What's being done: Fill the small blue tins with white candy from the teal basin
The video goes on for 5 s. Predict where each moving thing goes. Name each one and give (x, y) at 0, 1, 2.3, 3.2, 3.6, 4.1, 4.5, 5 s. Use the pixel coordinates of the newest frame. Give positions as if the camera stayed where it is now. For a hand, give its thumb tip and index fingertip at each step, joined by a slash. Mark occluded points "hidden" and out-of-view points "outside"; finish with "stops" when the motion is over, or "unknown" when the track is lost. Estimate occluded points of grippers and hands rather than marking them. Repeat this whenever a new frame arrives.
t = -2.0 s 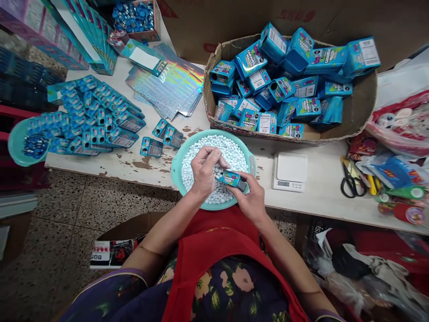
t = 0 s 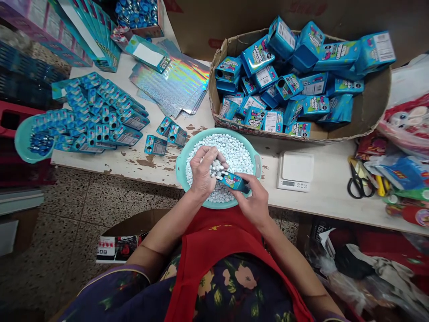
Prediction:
small blue candy tin: (232, 181) (233, 177) (251, 179) (239, 181) (240, 181) (241, 181) (248, 181) (252, 173)
left hand: (217, 148)/(216, 156) (220, 146)/(220, 152) (226, 154)/(226, 154) (231, 152)/(230, 165) (236, 155)/(234, 166) (240, 155)/(235, 165) (251, 159)/(246, 167) (222, 158)/(223, 160)
right hand: (232, 187)/(234, 176) (234, 183)/(237, 172) (250, 189)/(260, 178) (236, 185)/(239, 175) (238, 188)/(242, 176) (237, 185)/(241, 174) (242, 184)/(245, 173) (253, 180)/(260, 168)

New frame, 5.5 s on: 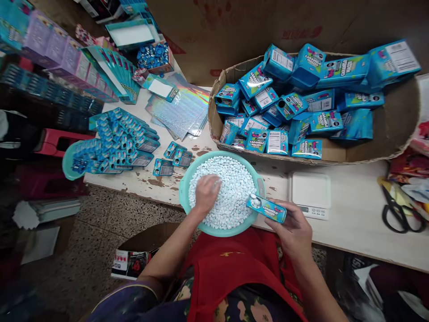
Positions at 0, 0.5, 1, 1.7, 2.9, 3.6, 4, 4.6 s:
small blue candy tin: (266, 208) (272, 207) (268, 206) (265, 205) (241, 215) (330, 205) (321, 194) (321, 194)
left hand: (216, 179)/(216, 177) (175, 161)/(174, 162) (175, 162)/(175, 164) (178, 161)/(176, 161) (226, 222)/(229, 196) (233, 192)/(231, 177) (237, 193)/(231, 184) (234, 189)/(230, 185)
right hand: (266, 218)/(276, 205) (270, 216)/(280, 205) (266, 216)/(277, 203) (264, 215)/(276, 203) (244, 233)/(238, 241) (326, 213)/(346, 212) (339, 215)/(361, 211) (323, 240)/(325, 238)

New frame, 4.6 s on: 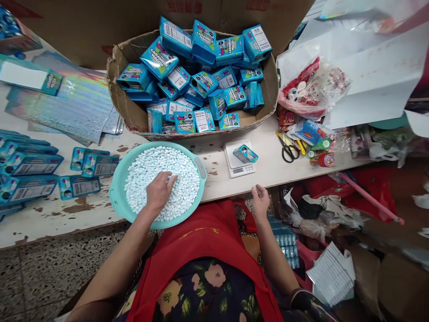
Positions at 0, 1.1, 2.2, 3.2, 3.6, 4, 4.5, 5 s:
small blue candy tin: (245, 155) (198, 185) (251, 155) (243, 153) (245, 153) (230, 161) stops
left hand: (176, 177)/(172, 175) (168, 168)/(180, 173) (174, 198)/(168, 192) (171, 196)/(164, 192) (173, 189)/(166, 186) (198, 153)/(212, 152) (215, 160)/(214, 158) (208, 154)/(208, 153)
right hand: (254, 187)/(256, 185) (192, 199)/(192, 184) (249, 161)/(255, 152) (268, 163)/(268, 158) (247, 159)/(250, 149) (235, 167)/(232, 155) (234, 168)/(232, 157) (237, 173)/(238, 160)

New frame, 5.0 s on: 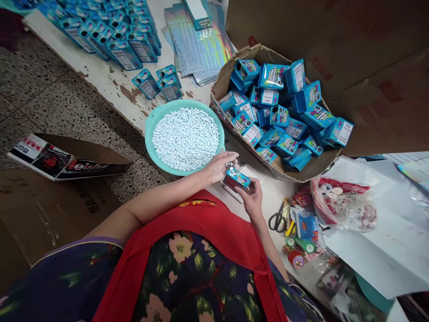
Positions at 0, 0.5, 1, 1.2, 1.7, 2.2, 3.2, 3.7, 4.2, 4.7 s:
small blue candy tin: (237, 179) (254, 184) (252, 184) (252, 184) (254, 187) (227, 153) (143, 80) stops
small blue candy tin: (307, 98) (307, 98) (307, 98) (307, 98) (307, 98) (307, 98) (307, 98) (304, 95) (271, 139) (221, 151)
left hand: (236, 156)/(236, 155) (197, 137)/(199, 137) (190, 142)/(192, 139) (190, 139)/(192, 141) (199, 145)/(201, 139) (217, 154)/(224, 141) (179, 129)/(172, 119) (195, 130)/(192, 130) (180, 124)/(182, 126) (178, 120)/(180, 125)
right hand: (237, 187)/(246, 181) (254, 189)/(262, 186) (266, 203)/(266, 198) (267, 203)/(264, 199) (251, 194)/(263, 188) (233, 167)/(244, 154) (255, 142)/(254, 143) (288, 93)/(306, 86) (272, 142)/(283, 135) (211, 156)/(215, 148)

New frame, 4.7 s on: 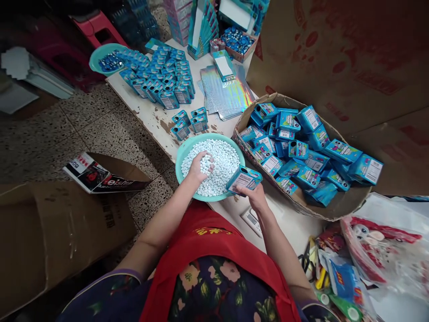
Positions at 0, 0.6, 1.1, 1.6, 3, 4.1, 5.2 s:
small blue candy tin: (244, 181) (223, 174) (225, 174) (226, 175) (237, 177) (226, 173) (230, 176)
left hand: (208, 152)/(209, 156) (214, 146)/(213, 150) (218, 146)/(215, 153) (219, 147)/(217, 151) (222, 162)/(220, 164) (218, 142)/(215, 156) (222, 143)/(223, 152)
right hand: (236, 186)/(238, 178) (217, 177)/(222, 169) (218, 178)/(223, 170) (221, 176)/(225, 169) (231, 179)/(238, 171) (221, 175)/(224, 168) (225, 177)/(231, 171)

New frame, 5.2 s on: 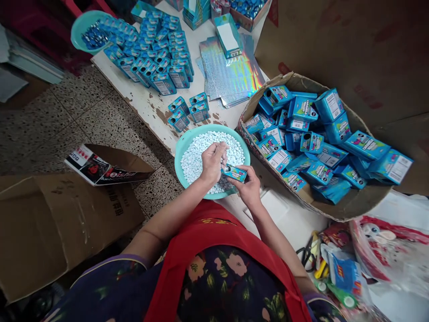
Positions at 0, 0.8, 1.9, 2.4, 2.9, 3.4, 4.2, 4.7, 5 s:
small blue candy tin: (234, 174) (244, 187) (277, 213) (278, 208) (242, 182) (252, 192) (276, 211) stops
left hand: (226, 140)/(227, 149) (221, 138)/(222, 151) (213, 151)/(215, 158) (218, 146)/(222, 156) (238, 148)/(236, 166) (233, 144)/(229, 154) (226, 157)/(225, 157) (231, 158)/(230, 157) (262, 182)/(261, 181)
right hand: (229, 177)/(236, 169) (242, 195)/(250, 184) (287, 231)/(293, 227) (276, 213)/(284, 209) (240, 187)/(246, 177) (253, 197)/(262, 189) (273, 230)/(293, 225) (274, 227)/(294, 223) (279, 215)/(283, 211)

